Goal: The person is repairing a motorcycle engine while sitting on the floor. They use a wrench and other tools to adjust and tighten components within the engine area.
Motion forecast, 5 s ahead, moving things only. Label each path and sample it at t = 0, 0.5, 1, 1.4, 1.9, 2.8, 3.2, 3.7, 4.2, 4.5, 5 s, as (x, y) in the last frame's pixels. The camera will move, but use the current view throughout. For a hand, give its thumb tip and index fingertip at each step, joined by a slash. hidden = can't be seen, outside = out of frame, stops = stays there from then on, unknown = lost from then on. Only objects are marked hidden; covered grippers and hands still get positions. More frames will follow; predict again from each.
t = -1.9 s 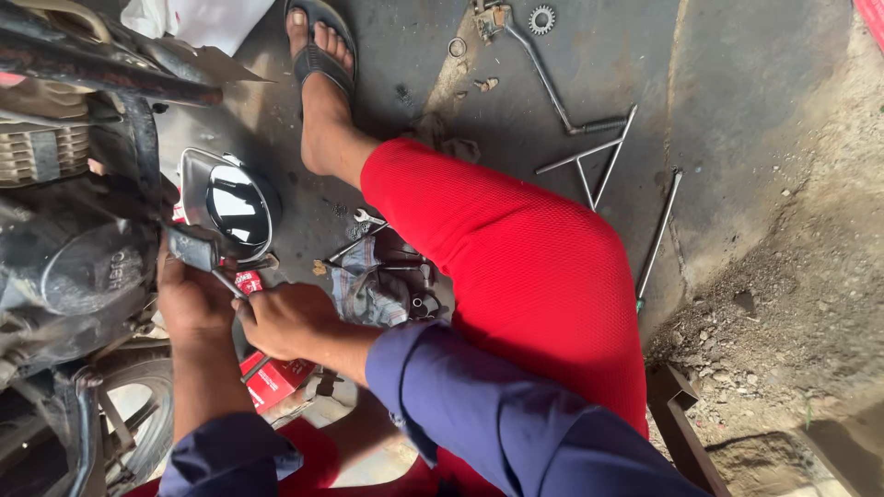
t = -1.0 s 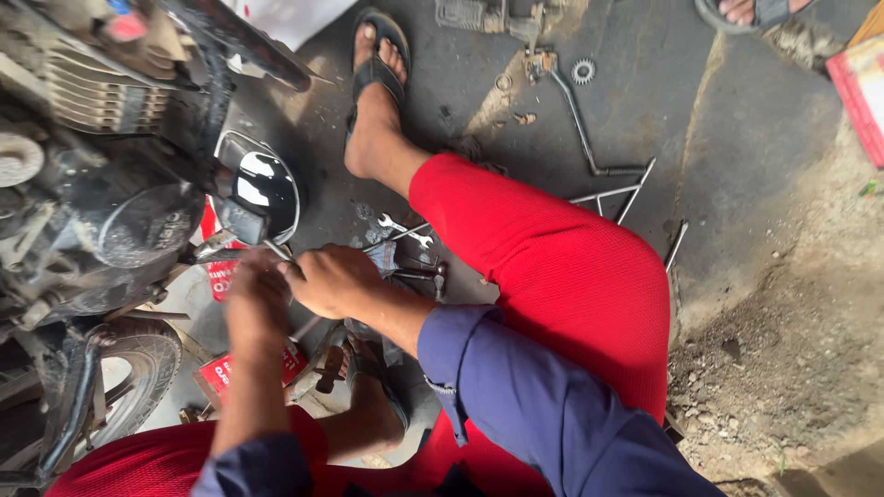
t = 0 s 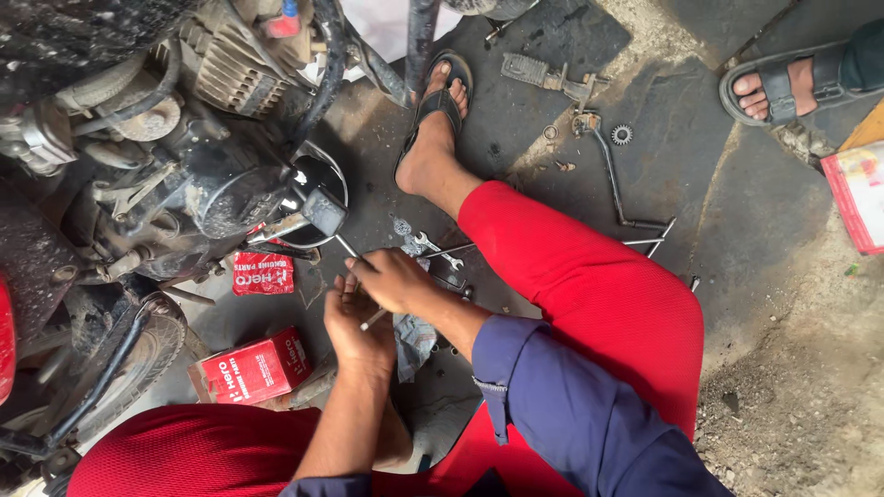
slim T-handle socket wrench: (354, 257) (369, 270) (410, 307) (371, 224) (368, 225) (376, 212) (369, 225) (375, 218) (373, 211) (368, 206) hidden
left hand: (338, 285)/(356, 269) (329, 251)/(323, 234) (308, 201)/(300, 168) (309, 202)/(303, 167) (309, 204)/(301, 168) (309, 206)/(296, 171) (309, 203)/(298, 169) (311, 192)/(305, 164) (310, 181)/(305, 154) (316, 170)/(317, 151) (357, 157)/(370, 143)
right hand: (350, 261)/(360, 279) (360, 251)/(377, 280) (412, 286)/(440, 308) (384, 246)/(408, 253) (380, 244)/(401, 250) (399, 238)/(417, 230) (382, 245)/(402, 247) (387, 240)/(402, 237) (375, 226)/(398, 228) (366, 221)/(396, 231) (351, 187)/(364, 210)

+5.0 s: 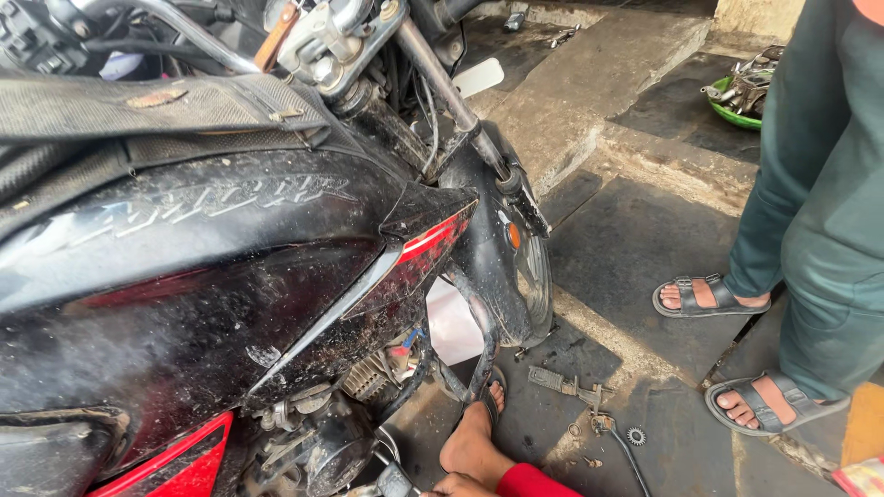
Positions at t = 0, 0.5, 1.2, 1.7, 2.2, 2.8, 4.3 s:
slim T-handle socket wrench: hidden hidden (464, 493) outside outside outside outside
left hand: (419, 450)/(429, 439) (437, 462)/(456, 458) outside (367, 482)/(361, 457) (370, 481)/(359, 456) (371, 486)/(361, 456) (371, 487)/(363, 464)
right hand: (411, 477)/outside (432, 491)/outside outside outside outside outside outside

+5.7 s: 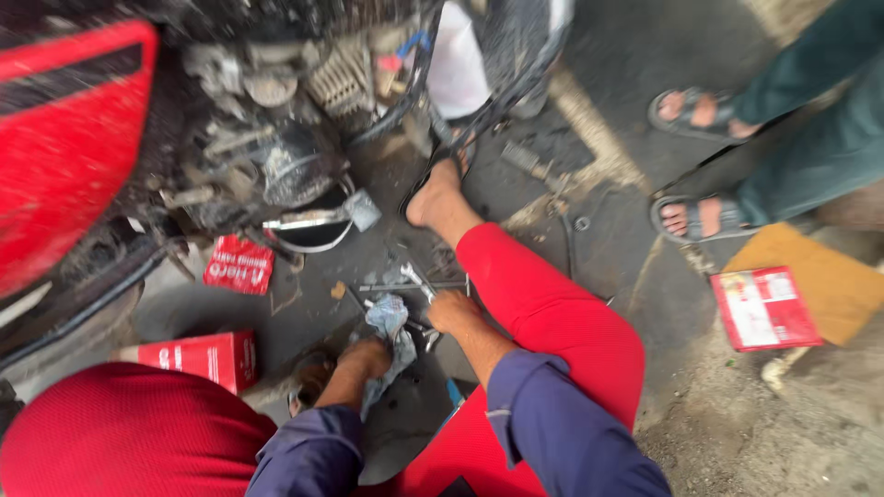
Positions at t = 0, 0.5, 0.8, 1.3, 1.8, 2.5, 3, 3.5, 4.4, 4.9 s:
slim T-handle socket wrench: (425, 290) (430, 242) stops
light blue checked cloth: (388, 338) (299, 276) (303, 267) (295, 307) (385, 364) (383, 328) (337, 453) (346, 443) (295, 368) (320, 355)
dirty grey rag: hidden hidden hidden hidden (470, 245) (470, 245) (470, 245) (468, 242) (464, 237) (378, 210)
left hand: (387, 351)/(385, 342) (302, 276)/(313, 243) (334, 269)/(323, 220) (318, 275)/(330, 244) (343, 361)/(374, 343) (361, 392)/(369, 386) (338, 468)/(362, 416) (285, 484)/(298, 464) (322, 372)/(282, 391) (346, 372)/(304, 378)
right hand: (424, 299)/(434, 306) (409, 215)/(426, 212) (430, 326)/(440, 301) (464, 427)/(460, 389) (410, 398)/(398, 349) (406, 330)/(412, 299) (389, 456)/(376, 445) (417, 295)/(399, 282) (463, 249)/(450, 236) (393, 194)/(381, 200)

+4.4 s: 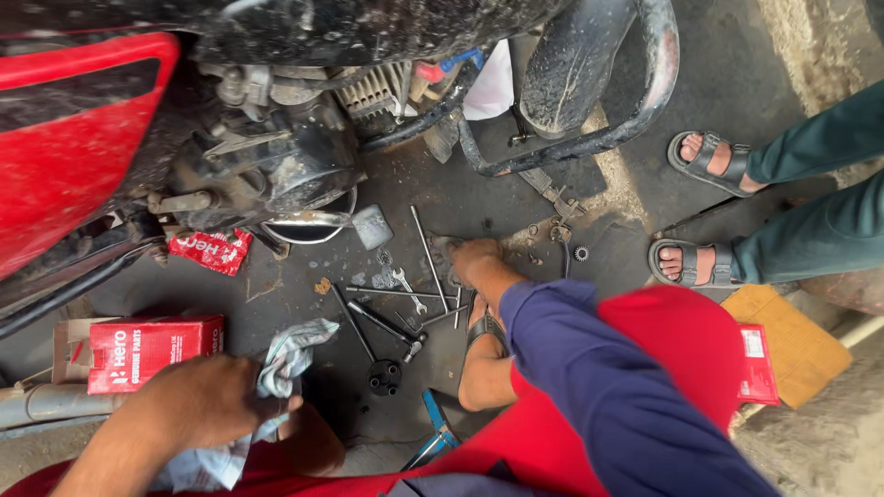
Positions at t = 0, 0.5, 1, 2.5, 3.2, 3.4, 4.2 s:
thicker T-handle socket wrench: (401, 293) (401, 293) (401, 293) (401, 293) (385, 323) (358, 316) (401, 259)
light blue checked cloth: (269, 387) (297, 371) (307, 394) (296, 415) (410, 413) (390, 403) (390, 403)
dirty grey rag: (463, 251) (377, 215) (349, 191) (439, 228) (498, 232) stops
left hand: (303, 407)/(254, 418) (327, 406)/(279, 401) (321, 430)/(310, 431) (333, 422)/(301, 379) (384, 433)/(368, 402) (341, 329)/(333, 325) (375, 232)/(372, 233)
right hand: (459, 263)/(447, 246) (397, 197)/(382, 201) (356, 195)/(356, 193) (428, 241)/(450, 234) (410, 328)/(407, 323) (374, 334)/(373, 336) (397, 285)/(391, 289)

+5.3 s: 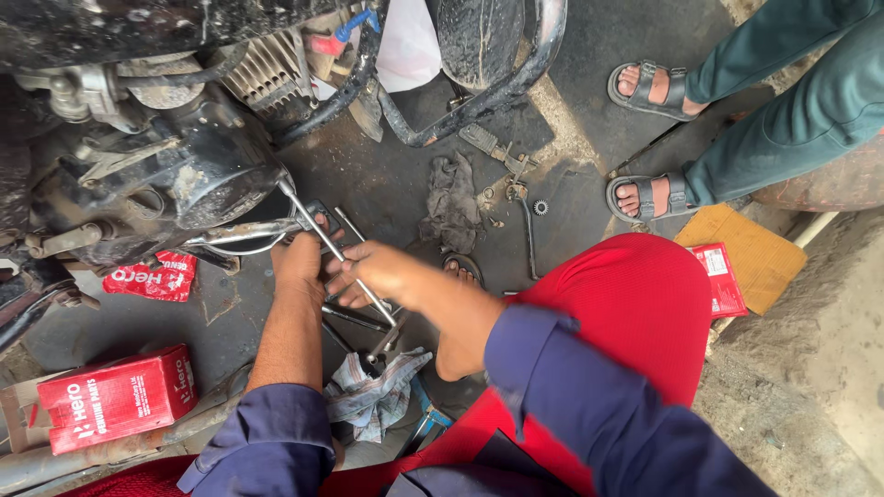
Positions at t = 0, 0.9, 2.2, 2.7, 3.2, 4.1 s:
right hand: (337, 264)/(326, 272) (317, 254)/(325, 260) (366, 320)/(371, 277) (377, 324)/(365, 280) (384, 341)/(365, 287) (345, 293)/(365, 320)

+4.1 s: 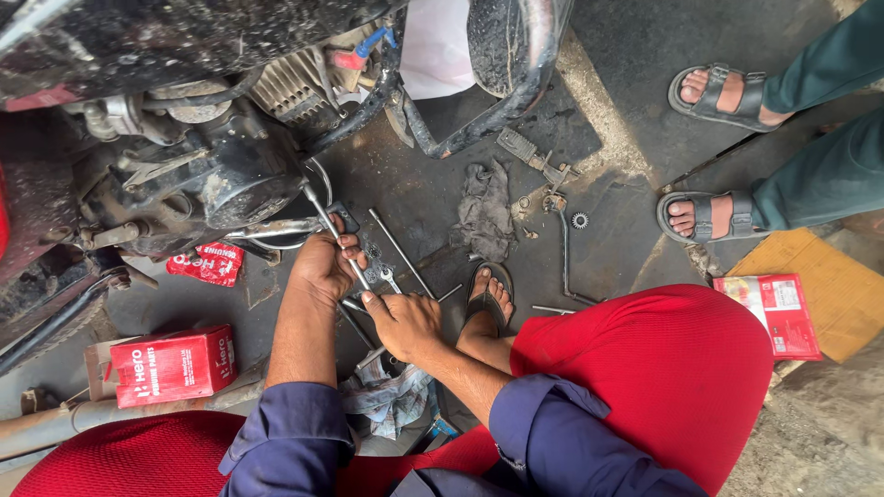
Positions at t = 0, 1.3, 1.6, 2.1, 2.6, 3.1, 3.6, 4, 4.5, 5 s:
thicker T-handle socket wrench: (348, 255) (404, 313) stops
dirty grey rag: (485, 210) (485, 210) (483, 201) (309, 185) (322, 194) (310, 175) (317, 155) (229, 209) (394, 268) (394, 268)
oil dipstick: (326, 80) (326, 80) (326, 80) (326, 80) (326, 80) (326, 80) (326, 80) (326, 80) (326, 80) (337, 62)
left hand: (338, 220)/(338, 220) (179, 345)/(150, 364) (110, 396)/(99, 414) (128, 381)/(124, 390) (100, 353)/(119, 374) (89, 352)/(118, 377) (92, 354)/(118, 379) (76, 376)/(115, 396) (119, 360)/(122, 349) (244, 285)/(240, 265)
right hand: (365, 296)/(385, 323) (444, 242)/(459, 209) (463, 209)/(472, 208) (312, 187)/(311, 183) (326, 176)/(313, 180) (303, 181)/(293, 189) (314, 150)/(304, 168) (288, 192)/(280, 157) (389, 212)/(394, 209) (331, 62)/(339, 64)

